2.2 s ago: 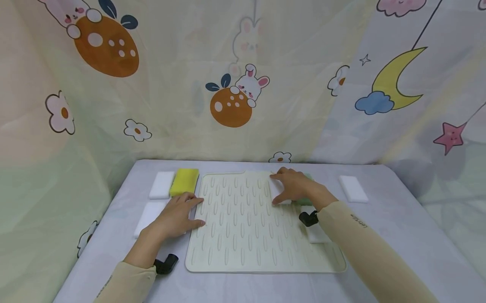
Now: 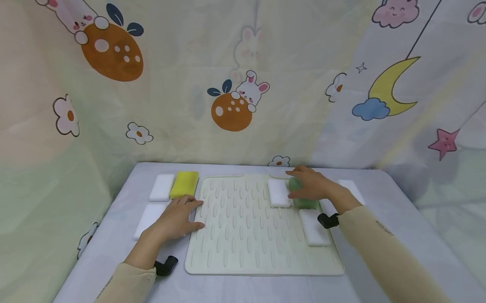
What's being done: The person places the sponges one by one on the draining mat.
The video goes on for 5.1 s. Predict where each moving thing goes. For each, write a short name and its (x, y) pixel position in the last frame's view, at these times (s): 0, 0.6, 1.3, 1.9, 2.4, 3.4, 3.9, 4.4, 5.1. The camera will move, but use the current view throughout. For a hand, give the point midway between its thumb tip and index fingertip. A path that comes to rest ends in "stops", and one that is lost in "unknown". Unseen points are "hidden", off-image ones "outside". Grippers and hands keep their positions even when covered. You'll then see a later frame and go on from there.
white sponge: (352, 191) (352, 191) (352, 191) (352, 191) (348, 189) (351, 190) (353, 193) (351, 192) (339, 192)
right hand: (289, 184) (314, 184) (339, 190) (348, 193) (347, 194) (348, 193) (350, 194) (346, 194) (330, 193)

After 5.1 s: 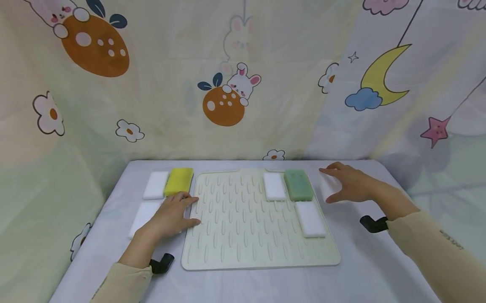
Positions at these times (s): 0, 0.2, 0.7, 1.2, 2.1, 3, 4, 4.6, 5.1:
white sponge: (333, 185) (328, 185) (317, 189) (303, 197) (285, 215) (282, 218) stops
right hand: (325, 186) (321, 187) (312, 191) (298, 198) (279, 215) (275, 219) (274, 220) (274, 221) (279, 214)

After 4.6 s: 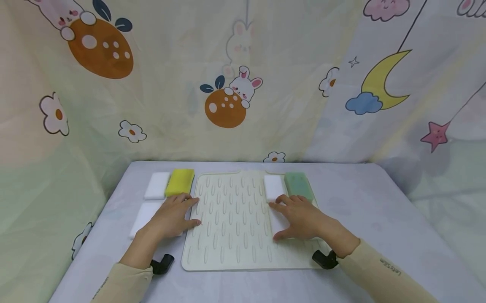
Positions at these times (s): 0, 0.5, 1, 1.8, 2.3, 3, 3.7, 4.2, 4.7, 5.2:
white sponge: hidden (176, 221) (176, 221) (176, 221) (176, 221) (176, 221) (178, 219) (182, 211) (210, 195) (224, 190)
left hand: (200, 212) (197, 212) (188, 213) (187, 216) (187, 216) (186, 215) (186, 222) (190, 213) (217, 196) (232, 190)
right hand: (273, 223) (278, 216) (292, 205) (314, 195) (321, 195) (321, 206) stops

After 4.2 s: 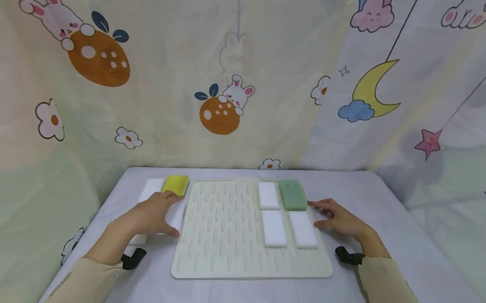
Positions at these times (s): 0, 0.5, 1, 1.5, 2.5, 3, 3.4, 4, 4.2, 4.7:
white sponge: (173, 215) (201, 200) (215, 195) (228, 190) (243, 191) stops
left hand: (182, 218) (209, 201) (224, 195) (237, 192) (252, 192) (253, 194) (253, 195) (253, 195) (253, 195) (246, 194)

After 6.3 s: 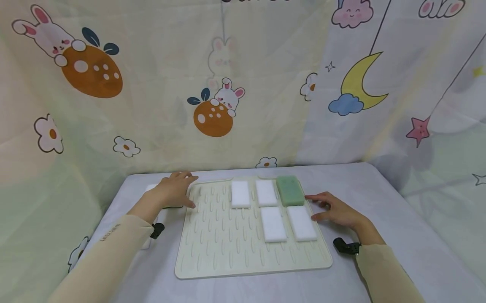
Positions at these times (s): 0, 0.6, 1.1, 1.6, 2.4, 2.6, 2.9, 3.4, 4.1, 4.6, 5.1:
yellow sponge: (173, 192) (174, 194) (174, 194) (173, 194) (173, 194) (173, 194) (173, 194) (173, 194) (178, 195) (187, 197) (200, 204)
left hand: (197, 192) (185, 193) (185, 194) (185, 193) (185, 193) (185, 193) (185, 193) (186, 192) (191, 194) (199, 197) (213, 204)

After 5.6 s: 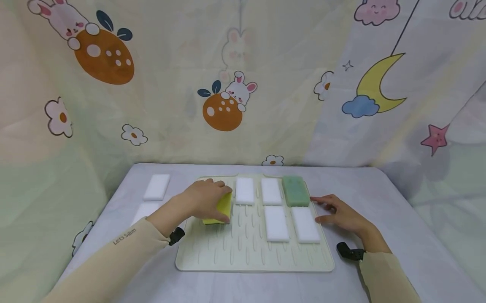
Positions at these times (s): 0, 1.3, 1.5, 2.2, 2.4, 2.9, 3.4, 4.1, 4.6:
yellow sponge: (219, 208) (242, 222) stops
left hand: (231, 208) (254, 224) (254, 224) (256, 226) (257, 226) (255, 223) (245, 213) (226, 210) (203, 211)

